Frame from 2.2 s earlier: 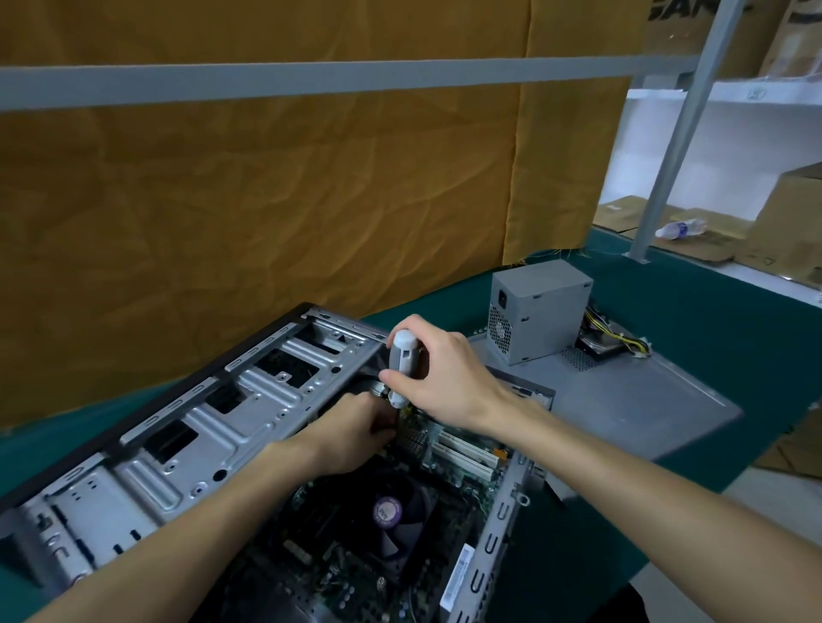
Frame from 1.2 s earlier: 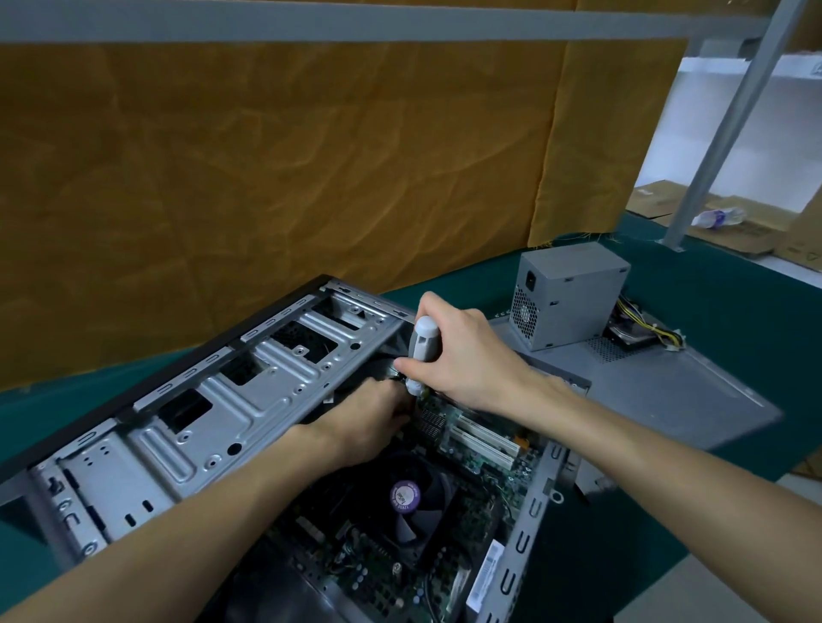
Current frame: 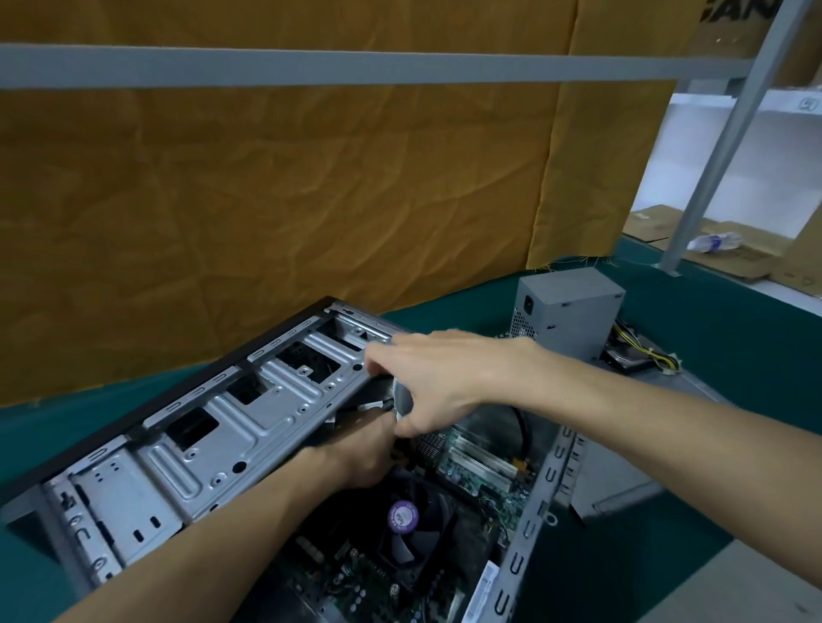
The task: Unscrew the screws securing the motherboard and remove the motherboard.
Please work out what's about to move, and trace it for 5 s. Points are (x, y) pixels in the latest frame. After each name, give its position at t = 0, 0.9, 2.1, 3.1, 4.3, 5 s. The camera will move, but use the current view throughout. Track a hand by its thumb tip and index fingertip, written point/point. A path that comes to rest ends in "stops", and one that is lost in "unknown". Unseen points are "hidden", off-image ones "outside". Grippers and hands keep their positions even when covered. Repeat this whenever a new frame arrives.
grey and white screwdriver: (402, 401) (406, 400) hidden (404, 387) (490, 318) (466, 326)
left hand: (407, 450)/(413, 425) (404, 450)/(409, 432) (405, 451)/(419, 419) (401, 446)/(418, 420) (457, 395)/(460, 397) (439, 353)/(446, 363)
right hand: (394, 422)/(390, 377) (410, 407)/(390, 378) (387, 403)/(392, 359) (384, 389)/(403, 344) (485, 322)/(475, 317) (438, 350)/(436, 348)

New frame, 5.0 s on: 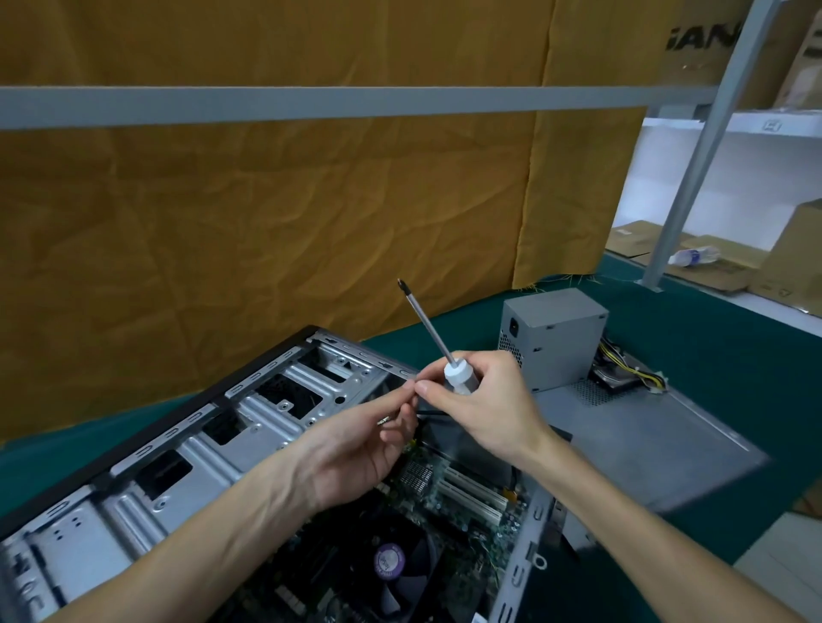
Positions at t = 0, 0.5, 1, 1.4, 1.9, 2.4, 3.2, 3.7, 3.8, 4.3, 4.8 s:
grey and white screwdriver: (448, 357) (494, 342) (475, 366) (492, 347) (451, 390) (435, 380) (368, 377) (398, 396) (401, 383) (387, 378) (381, 379)
open desktop computer case: (311, 520) (311, 520) (311, 520) (311, 520) (288, 545) (294, 549) (278, 537) (297, 524) stops
left hand: (422, 386)/(430, 395) (406, 402)/(422, 397) (399, 398)/(419, 403) (371, 414)/(403, 366) (315, 437)/(350, 358) (311, 417)/(331, 337) (261, 397)/(270, 333) (371, 434)/(363, 434) (380, 438)/(369, 444) (393, 428)/(392, 428) (396, 428)/(400, 422)
right hand: (420, 382)/(418, 380) (483, 360)/(486, 367) (472, 375)/(475, 384) (463, 355)/(492, 381) (467, 396)/(470, 389) (466, 387)/(452, 381) (371, 402)/(383, 408) (401, 400)/(407, 369) (392, 379)/(407, 350) (375, 374)/(389, 350) (368, 379)/(384, 353)

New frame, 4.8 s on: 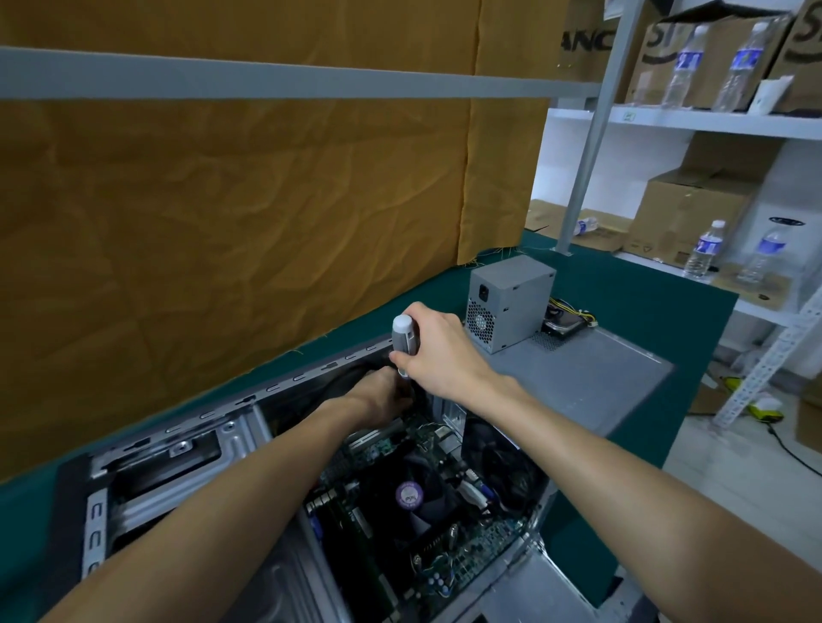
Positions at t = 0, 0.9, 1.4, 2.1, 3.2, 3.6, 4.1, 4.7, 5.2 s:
grey and white screwdriver: (403, 349) (411, 368) (415, 378) (408, 368) hidden hidden hidden (410, 372) (436, 329)
left hand: (409, 397)/(407, 392) (396, 407)/(401, 404) (407, 415)/(403, 407) (409, 414)/(412, 394) stops
right hand: (392, 352)/(401, 326) (404, 360)/(400, 336) (399, 359)/(404, 331) (404, 354)/(393, 335) (393, 356)/(397, 318) (397, 350)/(395, 323) (399, 361)/(394, 328) (409, 365)/(395, 330) (392, 355)/(401, 343)

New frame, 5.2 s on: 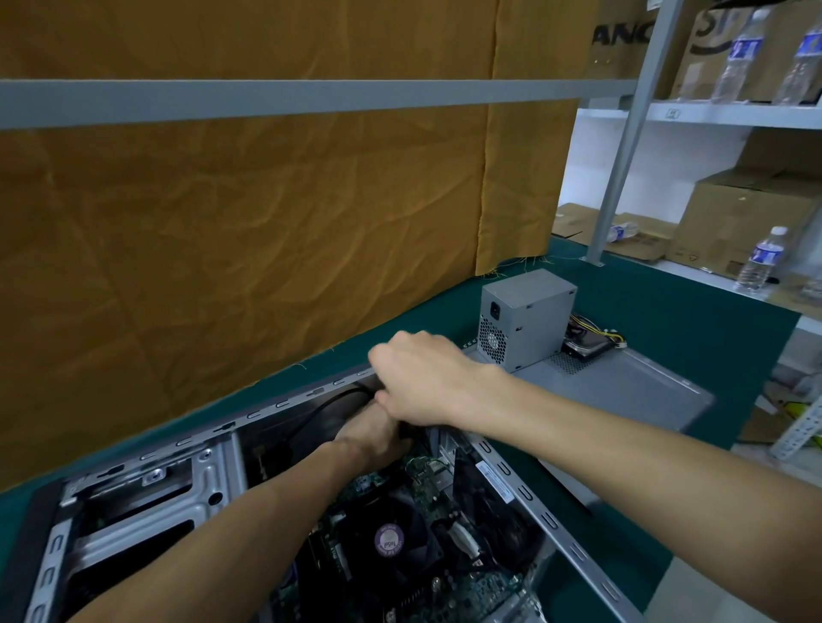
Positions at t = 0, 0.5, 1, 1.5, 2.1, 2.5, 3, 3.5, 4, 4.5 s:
grey and white screwdriver: (428, 355) (458, 310) (426, 331) (426, 332) (427, 332) (447, 320) (413, 332) (484, 351) (461, 358) (471, 349)
left hand: (408, 435)/(408, 415) (405, 435)/(409, 435) (410, 432)/(407, 427) (412, 430)/(405, 426) (412, 434)/(405, 431) (408, 389)/(408, 401) (380, 362)/(396, 369) (370, 385)/(372, 355) (368, 387)/(371, 358) (364, 389)/(370, 358)
right hand: (377, 383)/(388, 371) (479, 319)/(469, 328) (436, 325)/(433, 344) (440, 328)/(432, 341) (443, 333)/(432, 342) (419, 344)/(422, 346) (390, 361)/(394, 362) (485, 370)/(497, 380) (456, 367)/(465, 374) (468, 364)/(470, 369)

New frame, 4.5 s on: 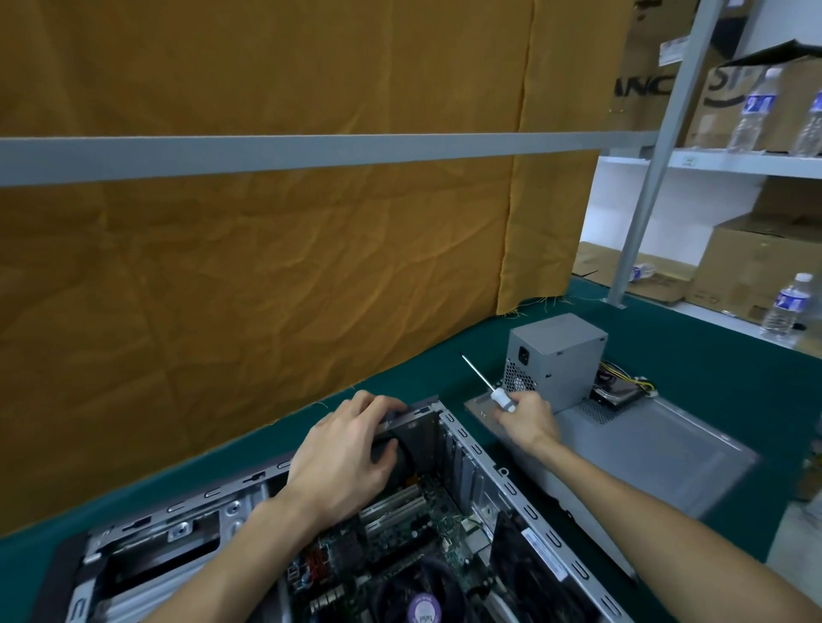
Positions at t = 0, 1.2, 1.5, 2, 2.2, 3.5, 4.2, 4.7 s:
grey and white screwdriver: (498, 394) (429, 422) (433, 442) (421, 465) (434, 473) (391, 473) (361, 478) hidden
open desktop computer case: (349, 572) (381, 608) (385, 610) outside stops
left hand: (396, 439)/(403, 406) (294, 457)/(265, 484) (291, 460)/(263, 495) (326, 472)/(342, 425) (356, 483)/(353, 466) (325, 571)/(379, 536) (352, 516)/(362, 526) (365, 511)/(370, 495)
right hand: (495, 409)/(498, 415) (410, 464)/(446, 443) (418, 460)/(451, 454) (414, 495)/(441, 483) (429, 505)/(445, 478) (385, 476)/(388, 449) (341, 428)/(362, 425) (349, 444)/(355, 414)

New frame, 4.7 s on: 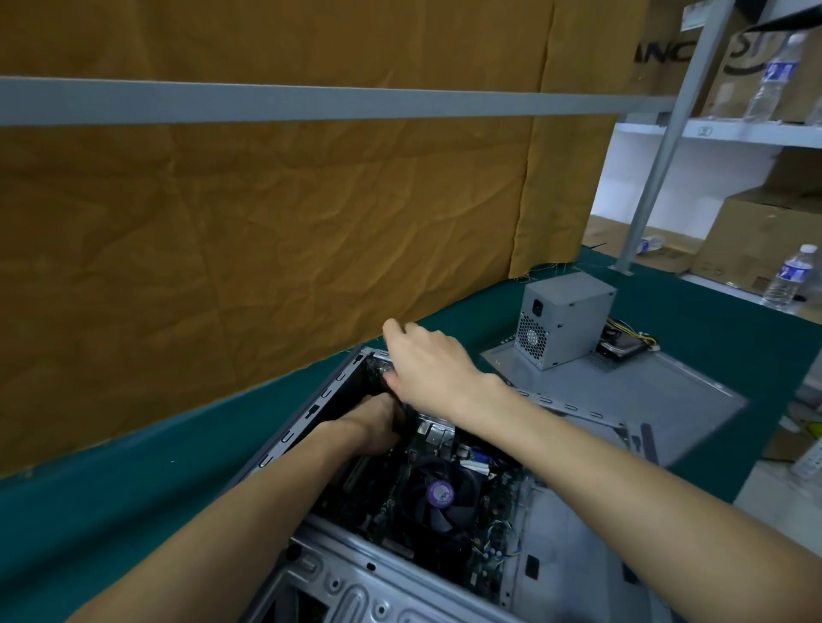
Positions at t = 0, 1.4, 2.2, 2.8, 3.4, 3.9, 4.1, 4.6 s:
grey and white screwdriver: hidden (408, 390) (408, 395) (408, 399) (427, 383) (465, 304) (452, 304) (461, 315)
left hand: (397, 434)/(400, 423) (401, 431)/(402, 427) (407, 432)/(408, 419) (404, 431)/(403, 424) (406, 432)/(401, 429) (405, 431)/(397, 429) (408, 429)/(402, 425) (410, 421)/(403, 424)
right hand: (390, 368)/(394, 343) (408, 386)/(400, 360) (393, 384)/(404, 363) (409, 389)/(395, 356) (414, 375)/(419, 355) (465, 292)/(451, 330) (442, 293)/(437, 323) (442, 334)/(449, 335)

